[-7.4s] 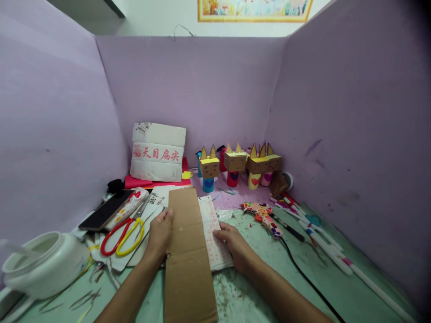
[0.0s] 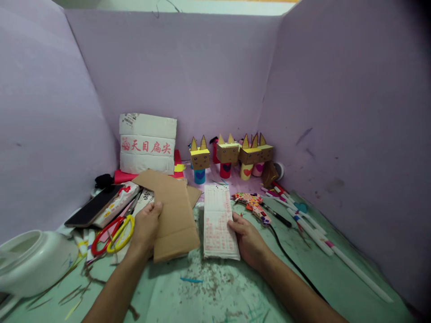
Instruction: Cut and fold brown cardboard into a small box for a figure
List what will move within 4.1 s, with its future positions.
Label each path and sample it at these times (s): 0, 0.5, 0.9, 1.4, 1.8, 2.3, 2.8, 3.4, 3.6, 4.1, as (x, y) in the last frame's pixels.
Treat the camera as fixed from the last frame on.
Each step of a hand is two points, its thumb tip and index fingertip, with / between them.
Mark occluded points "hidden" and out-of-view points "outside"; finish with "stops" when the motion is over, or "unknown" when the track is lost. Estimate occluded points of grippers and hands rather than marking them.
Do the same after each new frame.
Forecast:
cardboard piece with red-printed white label: (220, 222) (222, 225) (219, 222) (222, 237) (222, 236) (221, 231) (221, 230) (213, 234) (219, 250) (238, 250)
shorter brown cardboard piece: (174, 219) (165, 221) stops
left hand: (166, 203)/(168, 205) (187, 233)/(187, 208) (216, 243)/(210, 231) (215, 267)/(213, 236) (213, 272)/(223, 257) (211, 256)/(221, 254) (213, 243)/(218, 250) (199, 227)/(198, 236) (204, 219)/(203, 223) (221, 292)/(239, 269)
right hand: (225, 223)/(221, 213) (226, 227)/(222, 215) (226, 221)/(223, 210) (241, 262)/(224, 256) (241, 267)/(222, 254) (238, 257)/(226, 252) (227, 248)/(225, 248) (238, 236)/(237, 226) (242, 232)/(242, 235) (248, 265)/(246, 264)

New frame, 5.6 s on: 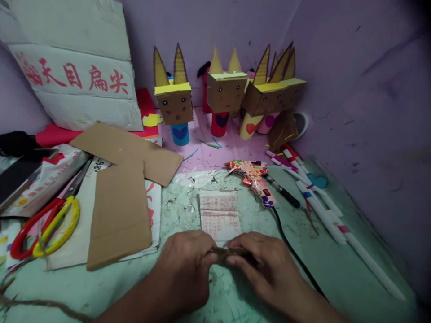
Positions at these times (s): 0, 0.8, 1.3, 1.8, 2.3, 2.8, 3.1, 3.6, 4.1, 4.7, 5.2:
cardboard piece with red-printed white label: (220, 226) (221, 241) (220, 240) (229, 248) (217, 215) (206, 268) (208, 261) (209, 261) (210, 246) (211, 245) (211, 269)
left hand: (207, 255)/(210, 267) (208, 261)/(209, 268) (210, 255)/(202, 253) (188, 233)/(195, 225) (195, 220)/(188, 211) unknown
right hand: (228, 257)/(228, 260) (232, 242)/(220, 220) (234, 257)/(226, 236) (251, 216)/(252, 184) (236, 248)/(229, 216) (235, 299)/(210, 291) (234, 302)/(211, 284) (227, 301)/(214, 298) (230, 281)/(213, 267) (226, 248)/(226, 217) (219, 237)/(214, 206)

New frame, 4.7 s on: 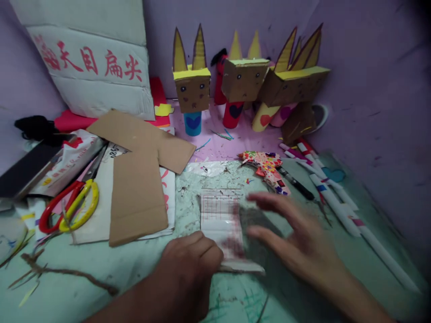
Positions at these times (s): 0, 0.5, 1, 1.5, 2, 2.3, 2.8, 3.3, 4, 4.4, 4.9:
cardboard piece with red-printed white label: (224, 231) (224, 252) (228, 258) (228, 268) (226, 272) (225, 272) (226, 266) (219, 272) (223, 259) (220, 259) (221, 256)
left hand: (206, 279)/(217, 277) (213, 225)/(216, 211) (203, 228)/(207, 227) (202, 245)/(209, 246) (195, 251)/(209, 249) (196, 251)/(211, 249) (198, 236)/(211, 237) (199, 238)/(217, 238) (197, 239)/(220, 239) (199, 269)/(226, 234) (217, 260)/(227, 241)
right hand: (242, 232)/(242, 203) (232, 223)/(227, 194) (236, 225)/(236, 218) (246, 243)/(245, 247) (238, 244)/(237, 258) (243, 247)/(237, 251) outside/(259, 258) outside/(268, 254) (231, 303)/(254, 235) (231, 269)/(233, 247) (232, 263)/(228, 249)

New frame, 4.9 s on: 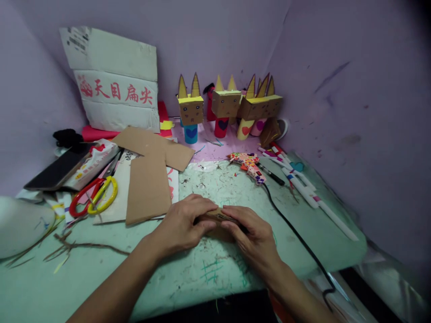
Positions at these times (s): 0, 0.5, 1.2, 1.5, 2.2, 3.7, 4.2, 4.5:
cardboard piece with red-printed white label: (217, 223) (216, 224) (225, 193) (212, 210) (195, 200) (191, 193) (190, 196) (196, 187)
left hand: (213, 224)/(220, 210) (214, 219)/(222, 213) (197, 193)/(197, 178) (198, 203)/(201, 192) (194, 192)/(189, 177) (189, 194)/(183, 179) (180, 197)/(186, 184) (186, 192)/(190, 173)
right hand: (225, 222)/(221, 213) (220, 220)/(214, 213) (237, 182)/(228, 186) (225, 195)/(222, 194) (202, 187)/(199, 188) (192, 187)/(195, 179) (200, 184)/(192, 175) (198, 190)/(196, 179)

